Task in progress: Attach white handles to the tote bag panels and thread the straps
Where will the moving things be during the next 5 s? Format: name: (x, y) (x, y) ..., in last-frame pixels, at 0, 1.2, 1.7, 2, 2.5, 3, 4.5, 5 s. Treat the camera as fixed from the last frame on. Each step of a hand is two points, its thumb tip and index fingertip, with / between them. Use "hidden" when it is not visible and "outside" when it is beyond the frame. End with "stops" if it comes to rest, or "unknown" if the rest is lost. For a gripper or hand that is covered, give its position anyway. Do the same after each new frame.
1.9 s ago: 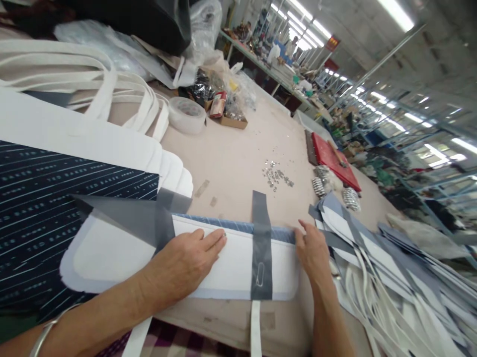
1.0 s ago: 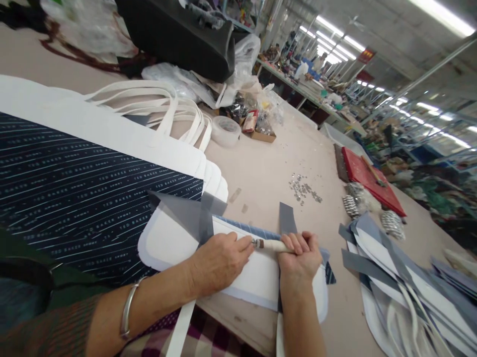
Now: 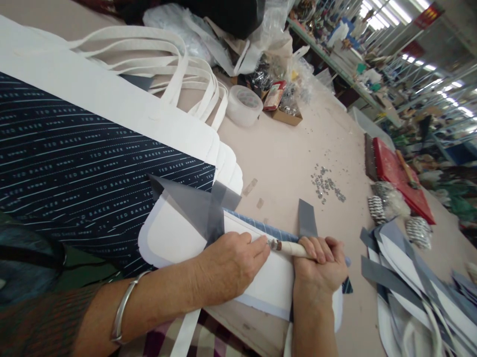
cream-handled metal hand tool: (300, 250) (297, 250) (302, 255) (296, 241) (256, 216) (297, 241) hidden hidden
navy and white tote panel with handle: (246, 264) (249, 264) (247, 264) (249, 266) (249, 260) (251, 258) (443, 260) (422, 260)
left hand: (257, 263)/(269, 250) (260, 264)/(268, 254) (259, 264)/(264, 257) (257, 264)/(261, 258) (253, 258)/(258, 252) (253, 259)/(258, 257) unknown
right hand: (336, 237)/(335, 252) (366, 242)/(346, 251) (337, 239)/(314, 250) (315, 214)/(299, 228) (239, 203)/(239, 221) (332, 214)/(312, 230) outside unknown

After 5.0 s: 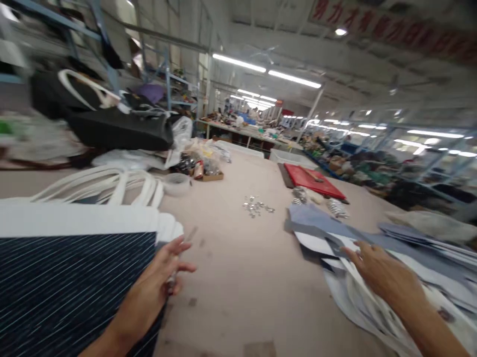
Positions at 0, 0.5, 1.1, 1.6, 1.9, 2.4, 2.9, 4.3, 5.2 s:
navy and white tote panel with handle: (75, 263) (75, 263) (75, 263) (75, 263) (75, 263) (75, 263) (70, 276) outside outside
handful of small metal fasteners: (171, 281) (147, 291) hidden hidden hidden hidden hidden hidden hidden
small silver snap fastener: hidden hidden hidden hidden hidden hidden hidden (210, 312) (197, 334)
left hand: (180, 255)/(182, 241) (136, 248)/(173, 239) (138, 264)/(170, 245) (129, 264)/(165, 247) (123, 260)/(164, 246) (97, 255)/(138, 253) (82, 303)/(97, 279) (181, 289)/(181, 272) (188, 304)/(192, 304)

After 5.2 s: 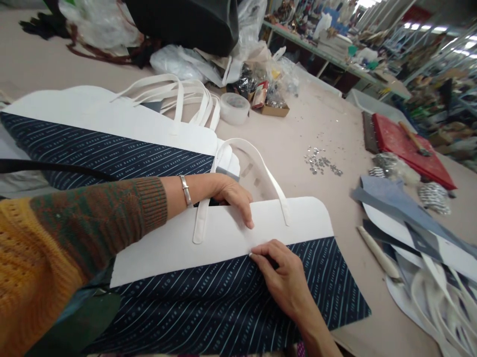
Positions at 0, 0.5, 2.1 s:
navy and white tote panel with handle: (235, 273) (237, 270) (275, 266)
small silver snap fastener: (251, 254) (252, 253) (279, 237)
left hand: (251, 232)/(250, 231) (257, 230)/(249, 233) (280, 222)/(270, 223)
right hand: (256, 254)/(250, 257) (256, 254)/(256, 259) (327, 248)/(327, 243)

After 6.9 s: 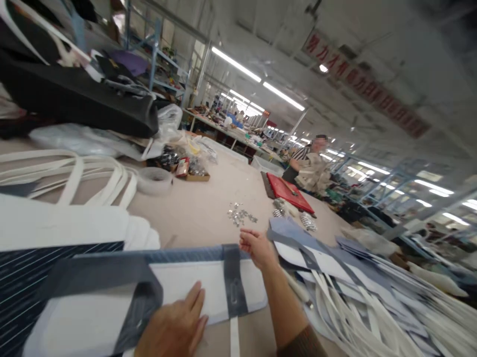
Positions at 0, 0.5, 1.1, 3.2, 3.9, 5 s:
cream-handled metal hand tool: (297, 290) (297, 290) (297, 290) (292, 276) (220, 268) (212, 265)
navy and white tote panel with handle: (164, 293) (174, 290) (174, 293) (176, 304) (174, 293) (175, 293)
small metal washer: hidden (204, 268) (193, 269) (189, 275) stops
left hand: (190, 313)/(203, 295) (204, 321)/(203, 298) (205, 320)/(202, 301) (165, 324)/(174, 315) (178, 294)/(190, 283) (178, 297)/(187, 287)
right hand: (237, 232)/(236, 234) (209, 270)/(204, 270) (198, 270)/(197, 272) (287, 270)/(288, 263) (240, 238)/(236, 249) (229, 238)/(223, 246)

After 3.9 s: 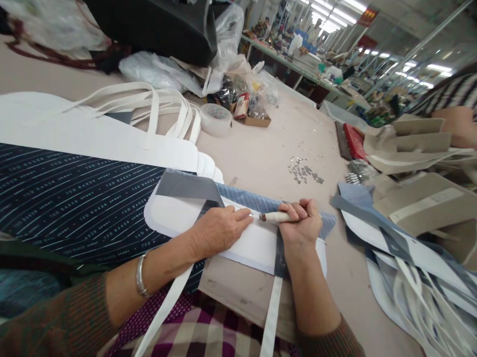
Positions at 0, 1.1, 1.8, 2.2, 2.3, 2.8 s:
cream-handled metal hand tool: (282, 216) (278, 212) (261, 195) (233, 187) (228, 188) (251, 190)
left hand: (242, 225)/(252, 220) (243, 227)/(250, 222) (241, 229)/(244, 224) stops
right hand: (312, 193)/(305, 204) (306, 189)/(294, 197) (249, 174)/(244, 187) (217, 174)/(218, 187) (213, 179)/(215, 191) (234, 169)/(233, 185)

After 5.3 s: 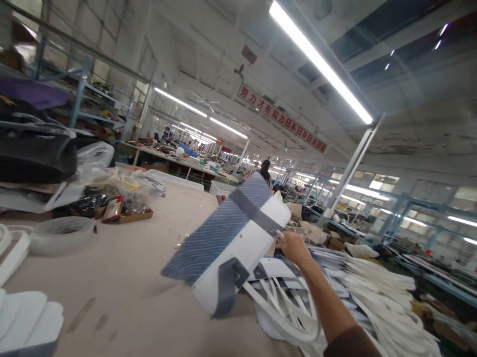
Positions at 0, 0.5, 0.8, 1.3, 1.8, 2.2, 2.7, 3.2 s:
navy and white tote panel with handle: (231, 243) (265, 258) (257, 257) (257, 257) (257, 257) (257, 257) hidden hidden
right hand: (281, 241)/(279, 243) (283, 262)/(285, 263) (220, 271)/(223, 262) (160, 308)/(165, 296) outside outside outside outside

